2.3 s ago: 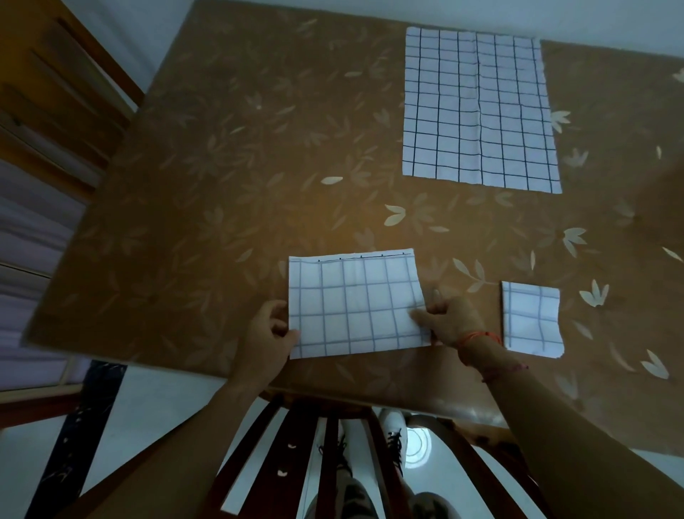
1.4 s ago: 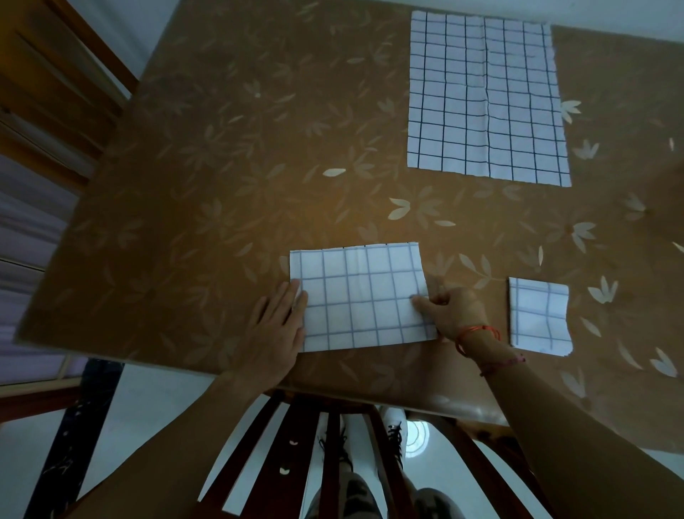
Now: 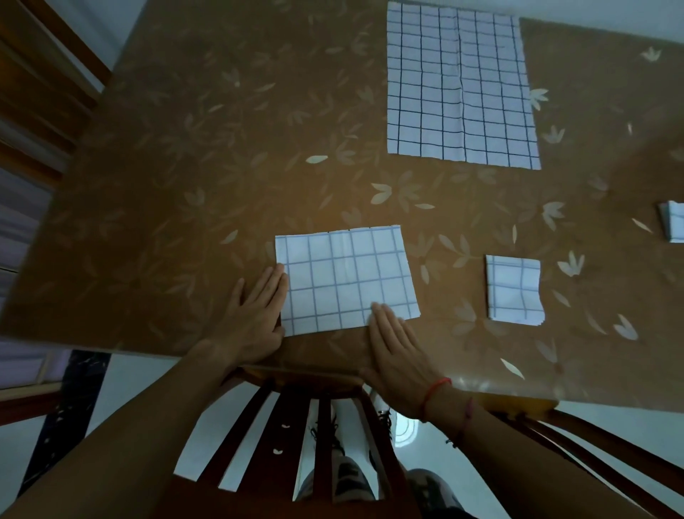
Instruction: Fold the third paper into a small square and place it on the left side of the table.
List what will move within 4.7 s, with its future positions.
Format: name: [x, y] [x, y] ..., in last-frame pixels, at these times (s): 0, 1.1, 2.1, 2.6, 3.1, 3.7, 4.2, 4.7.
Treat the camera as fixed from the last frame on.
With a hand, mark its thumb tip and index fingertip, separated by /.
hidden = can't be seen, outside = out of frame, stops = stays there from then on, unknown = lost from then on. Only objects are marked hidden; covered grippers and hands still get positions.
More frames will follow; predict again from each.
white grid-patterned paper: [346, 280] [347, 279] [348, 276] [370, 264] [375, 284] [369, 309] [375, 287] [371, 282]
left hand: [283, 321]/[287, 272] [311, 323]/[323, 307] [314, 322]/[324, 305] [377, 323]/[369, 292] [337, 327]/[360, 300] [327, 360]/[332, 327] [327, 303]/[324, 312] [323, 291]/[319, 279]
right hand: [359, 364]/[375, 316] [416, 292]/[416, 293] [390, 272]/[398, 275] [407, 294]/[410, 297] [437, 333]/[433, 282] [425, 336]/[421, 330] [420, 297]/[425, 301] [407, 275]/[413, 282]

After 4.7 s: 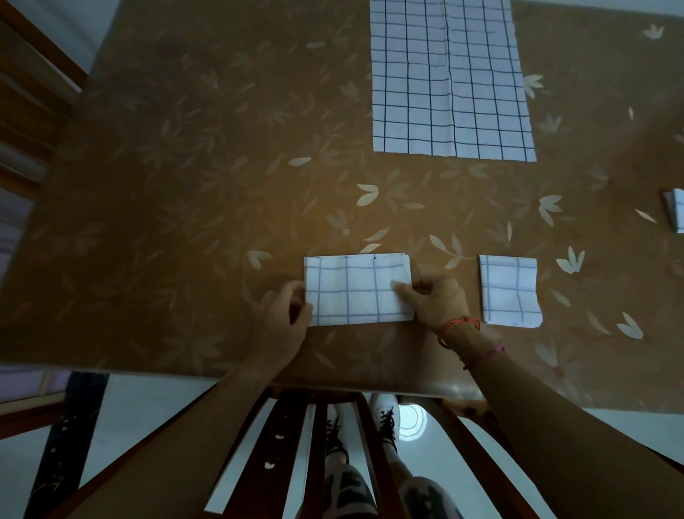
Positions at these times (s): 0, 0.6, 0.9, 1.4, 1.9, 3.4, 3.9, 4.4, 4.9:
white grid-patterned paper: [358, 289] [360, 288] [360, 287] [360, 287] [360, 287] [360, 288] [361, 288] [375, 294] [373, 306]
left hand: [308, 301]/[304, 288] [311, 306]/[313, 275] [312, 305]/[312, 274] [313, 307]/[308, 273] [313, 307]/[307, 273] [318, 303]/[312, 261] [318, 306]/[311, 263] [334, 339]/[340, 303] [336, 332]/[345, 321]
right hand: [396, 280]/[403, 287] [392, 275]/[404, 291] [393, 275]/[404, 289] [340, 312]/[345, 285] [316, 348]/[333, 301] [354, 261]/[369, 257] [369, 265]/[370, 263] [392, 304]/[397, 301] [391, 319]/[399, 308]

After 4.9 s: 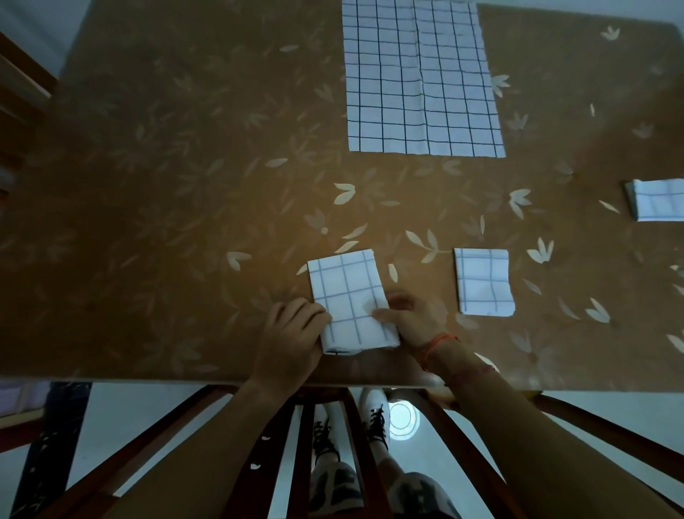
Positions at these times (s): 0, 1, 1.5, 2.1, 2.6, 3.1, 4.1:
left hand: [316, 329]/[325, 317] [312, 304]/[307, 317] [313, 305]/[309, 282] [315, 302]/[322, 278] stops
right hand: [369, 313]/[378, 303] [369, 305]/[374, 307] [373, 290]/[378, 298] [370, 284]/[377, 299] [371, 287]/[380, 305] [306, 328]/[326, 286] [348, 342]/[369, 299]

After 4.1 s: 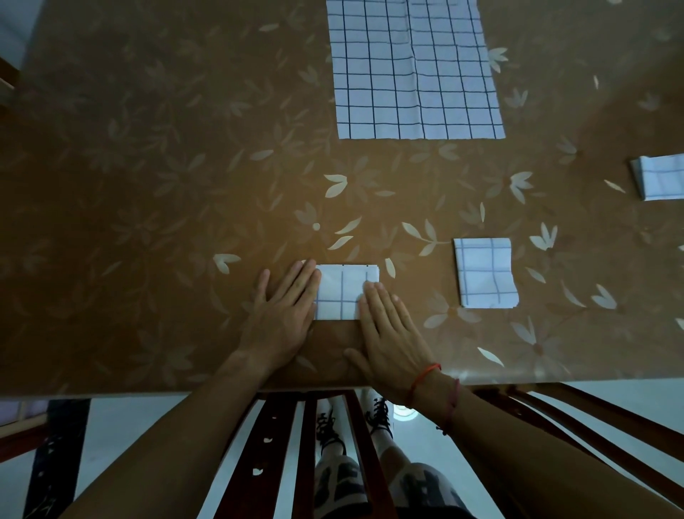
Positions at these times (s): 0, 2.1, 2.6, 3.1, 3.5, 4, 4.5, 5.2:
white grid-patterned paper: [346, 292] [300, 265] [220, 276] [147, 262] [133, 268] [134, 271] [128, 271] [125, 276]
left hand: [312, 302]/[314, 273] [274, 274]/[272, 264] [191, 271]/[190, 264] [124, 261]/[123, 256] unknown
right hand: [346, 344]/[366, 297] [334, 265]/[337, 265] [259, 270]/[262, 274] [183, 263]/[192, 259] [170, 268]/[173, 265] [171, 269]/[172, 266] [167, 269]/[168, 266] [167, 274]/[165, 274]

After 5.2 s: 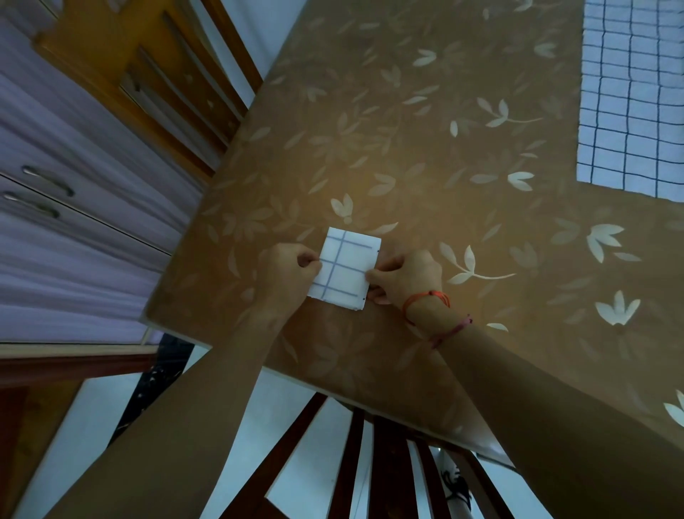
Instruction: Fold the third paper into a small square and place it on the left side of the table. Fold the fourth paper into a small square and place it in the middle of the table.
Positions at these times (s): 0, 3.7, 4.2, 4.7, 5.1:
left hand: [316, 258]/[316, 255] [345, 243]/[335, 231] [567, 248]/[539, 195] outside outside/[676, 150]

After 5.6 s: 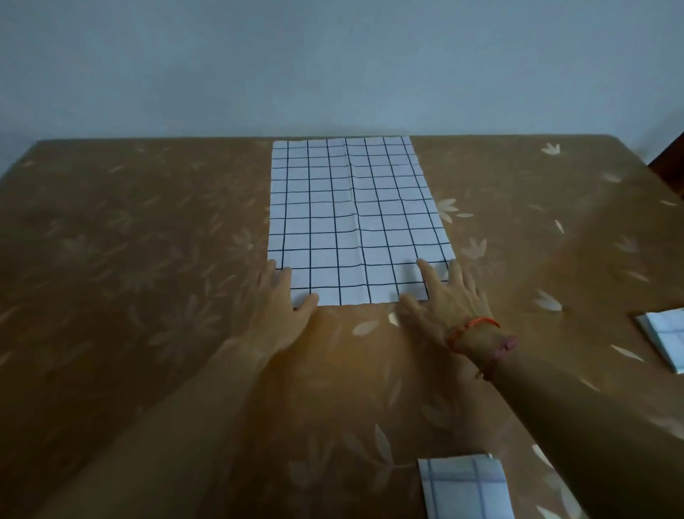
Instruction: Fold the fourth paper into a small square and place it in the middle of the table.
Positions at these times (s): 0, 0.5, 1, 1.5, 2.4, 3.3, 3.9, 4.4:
white grid-patterned paper: [356, 215] [354, 218] [318, 235] [256, 336] outside [256, 439] [252, 452] [240, 460]
left hand: [314, 291]/[288, 262] [302, 291]/[297, 293] [230, 298]/[227, 308] outside/[84, 496] outside [84, 486]/[65, 447] outside outside
right hand: [403, 291]/[418, 258] [409, 289]/[421, 287] [389, 344]/[408, 335] [403, 470]/[403, 458] outside [352, 464]/[377, 460] [366, 508]/[396, 494] [363, 502]/[392, 483]

